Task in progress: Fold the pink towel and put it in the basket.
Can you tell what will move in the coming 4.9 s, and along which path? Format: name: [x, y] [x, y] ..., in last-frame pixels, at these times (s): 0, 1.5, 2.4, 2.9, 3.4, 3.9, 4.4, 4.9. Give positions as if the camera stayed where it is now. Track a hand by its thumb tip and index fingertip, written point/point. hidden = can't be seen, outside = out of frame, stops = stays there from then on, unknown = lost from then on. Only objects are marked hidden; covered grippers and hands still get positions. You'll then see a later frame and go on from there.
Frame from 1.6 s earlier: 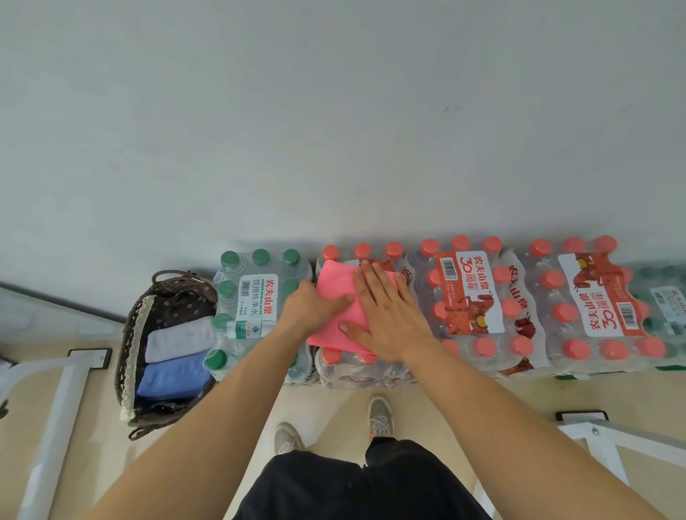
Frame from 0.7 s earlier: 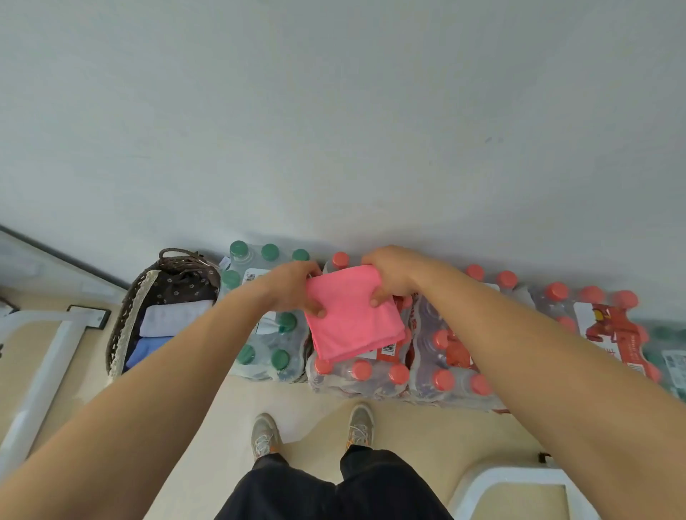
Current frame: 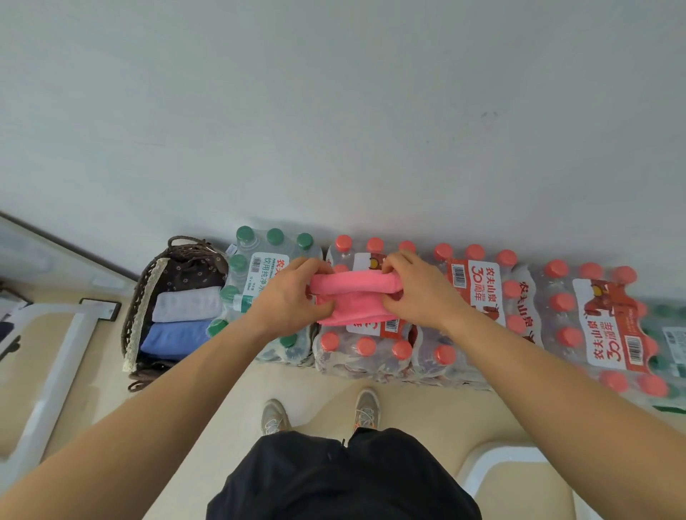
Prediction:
pink towel: [356, 295] [351, 316] [177, 276] [179, 273] [181, 273] [191, 272] stops
left hand: [329, 305]/[332, 276] [350, 323]/[329, 304] [167, 278]/[152, 275] [165, 285]/[165, 280] [165, 287]/[168, 274] [187, 303]/[186, 290] [186, 303]/[177, 283] [150, 314]/[151, 301]
right hand: [385, 296]/[385, 275] [358, 324]/[366, 296] [201, 270]/[203, 256] [204, 270]/[206, 262] [205, 280]/[204, 281] [203, 284]/[208, 279] [198, 304]/[204, 275] [186, 295]/[190, 278]

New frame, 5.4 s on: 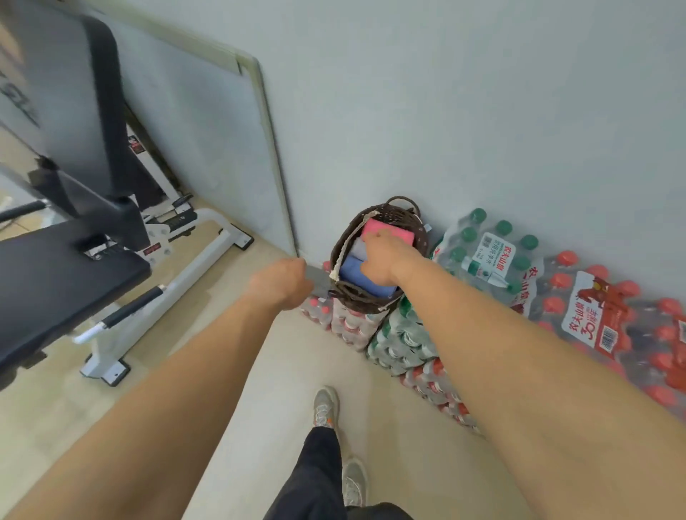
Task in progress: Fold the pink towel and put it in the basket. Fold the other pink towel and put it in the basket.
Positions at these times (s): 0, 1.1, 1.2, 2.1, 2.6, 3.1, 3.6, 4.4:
left hand: [306, 277]/[300, 268] outside outside outside outside outside outside [297, 471]/[278, 484]
right hand: [369, 261]/[367, 244] outside outside outside outside outside outside [337, 484]/[324, 451]

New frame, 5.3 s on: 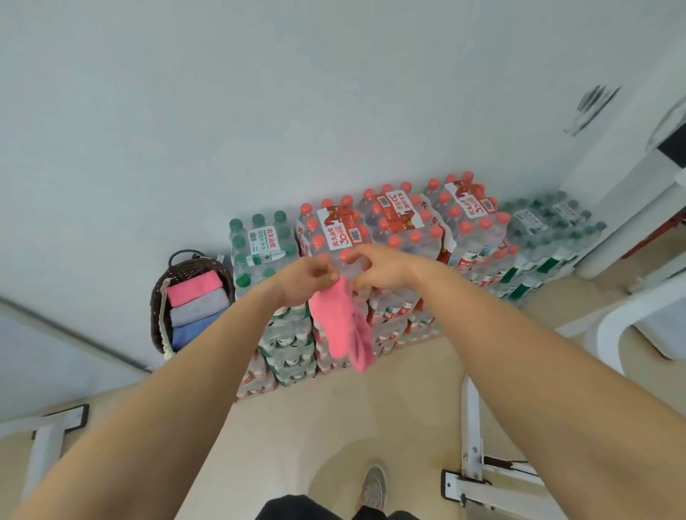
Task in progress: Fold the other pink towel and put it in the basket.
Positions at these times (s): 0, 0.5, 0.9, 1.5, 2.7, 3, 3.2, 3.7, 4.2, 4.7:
pink towel: [343, 322] [347, 274] [336, 241] [332, 235] [361, 220] [337, 220] [330, 223] [324, 239] [323, 231] [330, 233]
left hand: [336, 277]/[328, 287] [332, 240]/[326, 239] [300, 224]/[287, 220] [293, 210]/[280, 213] [298, 202]/[296, 204] [264, 214]/[248, 222] [254, 221]/[232, 229] [247, 227]/[218, 228] [237, 210]/[243, 205] [248, 215]/[237, 197]
right hand: [352, 290]/[344, 262] [357, 241]/[375, 221] [367, 209]/[377, 199] [392, 168]/[391, 172] [395, 177]/[402, 174] [363, 183]/[381, 181] [387, 193]/[388, 190] [393, 191]/[397, 193] [377, 182]/[384, 186] [383, 202]/[379, 183]

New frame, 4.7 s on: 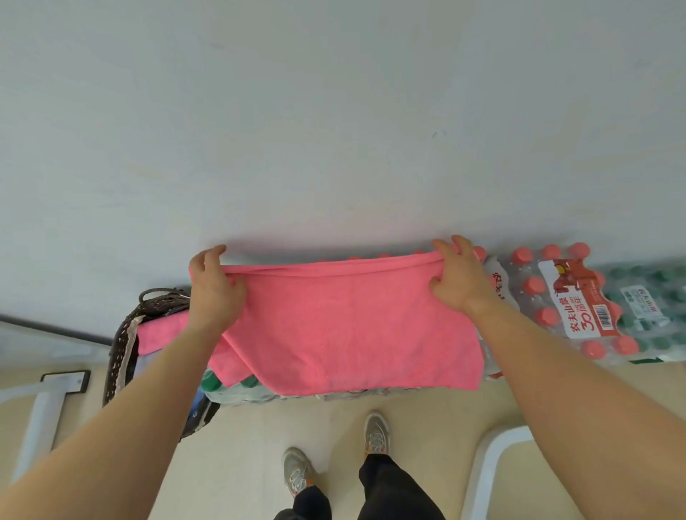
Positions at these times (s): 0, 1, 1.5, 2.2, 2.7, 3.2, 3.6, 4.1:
pink towel: [348, 325] [355, 329] [346, 326] [335, 322] [340, 323] [333, 324] [332, 325] [348, 320]
left hand: [234, 281]/[222, 248] [210, 344]/[196, 346] [213, 370]/[193, 373] [172, 400]/[167, 387] [221, 311]/[232, 293] [274, 303]/[272, 269] [421, 302]/[424, 281] [447, 285]/[425, 249]
right hand: [438, 284]/[439, 247] [299, 338]/[303, 300] [242, 329]/[237, 292] [233, 305]/[232, 272] [242, 313]/[249, 282] [360, 298]/[370, 268] [467, 286]/[473, 273] [491, 276]/[487, 257]

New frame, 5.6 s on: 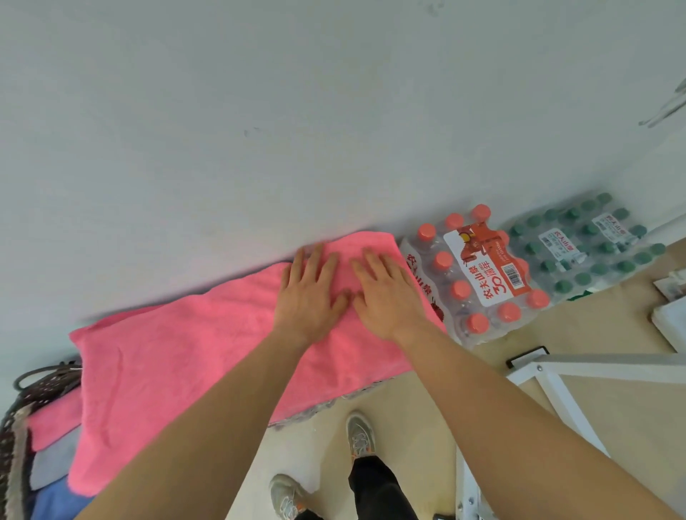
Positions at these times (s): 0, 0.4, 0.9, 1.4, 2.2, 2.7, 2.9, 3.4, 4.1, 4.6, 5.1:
pink towel: [257, 348] [260, 353] [260, 353] [246, 358] [201, 375] [232, 374] [264, 360] [319, 335] [336, 329] [323, 323] [327, 321]
left hand: [347, 291]/[331, 256] [288, 322]/[278, 284] [97, 399]/[84, 383] [80, 369]/[83, 361] outside [41, 316]/[50, 297] [115, 277]/[139, 272] [289, 241]/[286, 236] [350, 233]/[351, 227] [362, 280]/[363, 254] [429, 394]/[426, 371]
right hand: [357, 291]/[355, 257] [345, 293]/[360, 256] [140, 402]/[144, 356] [113, 458]/[113, 422] [79, 487]/[76, 469] [162, 456]/[155, 481] [262, 420]/[263, 439] [404, 363]/[405, 365] [437, 346]/[442, 356] [424, 355]/[442, 347] [432, 365]/[434, 364]

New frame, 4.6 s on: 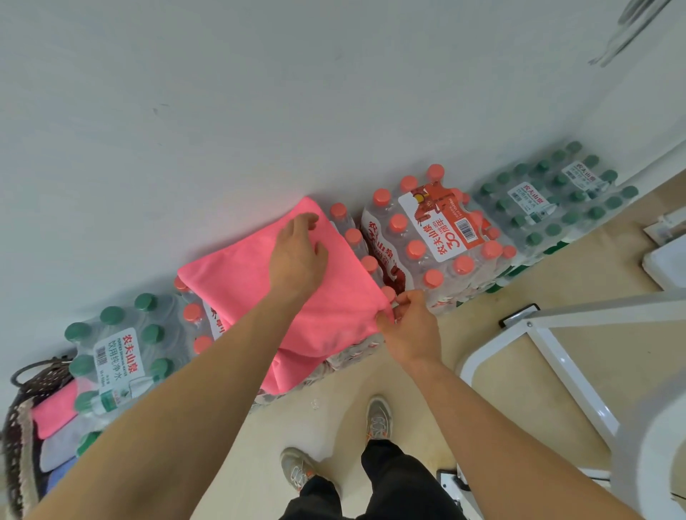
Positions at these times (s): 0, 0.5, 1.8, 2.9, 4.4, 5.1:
pink towel: [287, 295] [287, 292] [276, 291] [264, 293] [161, 274] [95, 285]
left hand: [315, 248]/[314, 224] [382, 345]/[378, 326] [342, 302]/[349, 307] [348, 313]/[344, 304] outside outside
right hand: [379, 313]/[396, 303] [383, 319]/[385, 318] [369, 310]/[366, 305] [351, 293]/[346, 293] [246, 138]/[243, 133] [212, 128]/[193, 118]

